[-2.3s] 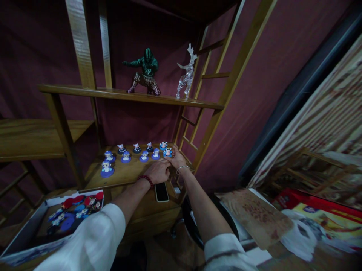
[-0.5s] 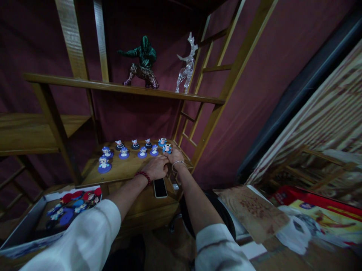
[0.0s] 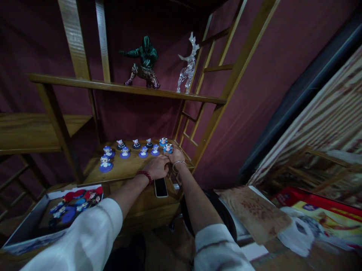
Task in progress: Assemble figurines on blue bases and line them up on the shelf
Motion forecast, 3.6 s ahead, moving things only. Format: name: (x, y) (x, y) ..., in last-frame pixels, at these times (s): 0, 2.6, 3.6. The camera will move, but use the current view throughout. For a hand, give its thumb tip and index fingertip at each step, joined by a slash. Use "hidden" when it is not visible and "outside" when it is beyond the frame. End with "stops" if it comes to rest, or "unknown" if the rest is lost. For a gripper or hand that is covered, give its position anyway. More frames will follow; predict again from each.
left hand: (167, 167)/(171, 166) (73, 238)/(86, 223) (61, 259)/(73, 224)
right hand: (166, 153)/(169, 147) (80, 230)/(80, 221) (75, 222)/(74, 220)

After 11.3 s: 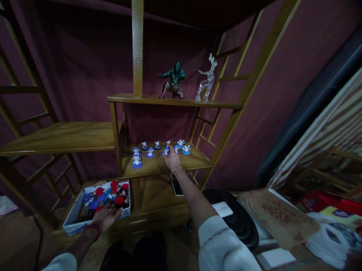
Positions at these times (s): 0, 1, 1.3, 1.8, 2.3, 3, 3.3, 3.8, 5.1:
right hand: (164, 154)/(168, 145) (161, 153)/(163, 146) (168, 157)/(168, 151) (129, 206)/(124, 204) (120, 209)/(115, 206) (174, 154)/(179, 147) (173, 153)/(177, 146) (172, 153)/(175, 148) (113, 203)/(111, 208)

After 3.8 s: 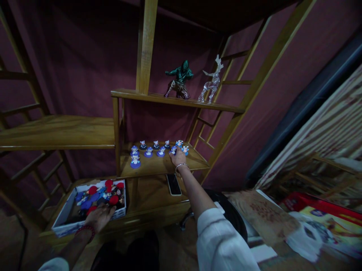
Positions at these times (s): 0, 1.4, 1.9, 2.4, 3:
left hand: (105, 216)/(114, 209) (113, 211)/(113, 208) (97, 204)/(100, 204) (99, 201)/(102, 189) (97, 193)/(101, 189)
right hand: (171, 153)/(174, 148) (108, 203)/(106, 208) (106, 207)/(105, 208) (104, 205)/(104, 208) (106, 204)/(104, 207)

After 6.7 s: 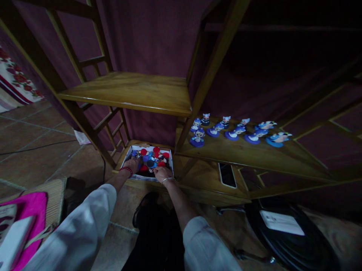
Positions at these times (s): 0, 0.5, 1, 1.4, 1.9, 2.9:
left hand: (138, 168)/(139, 160) (142, 166)/(141, 160) (146, 163)/(143, 163) (146, 164)/(142, 163) (142, 164)/(145, 156) (145, 164)/(145, 154)

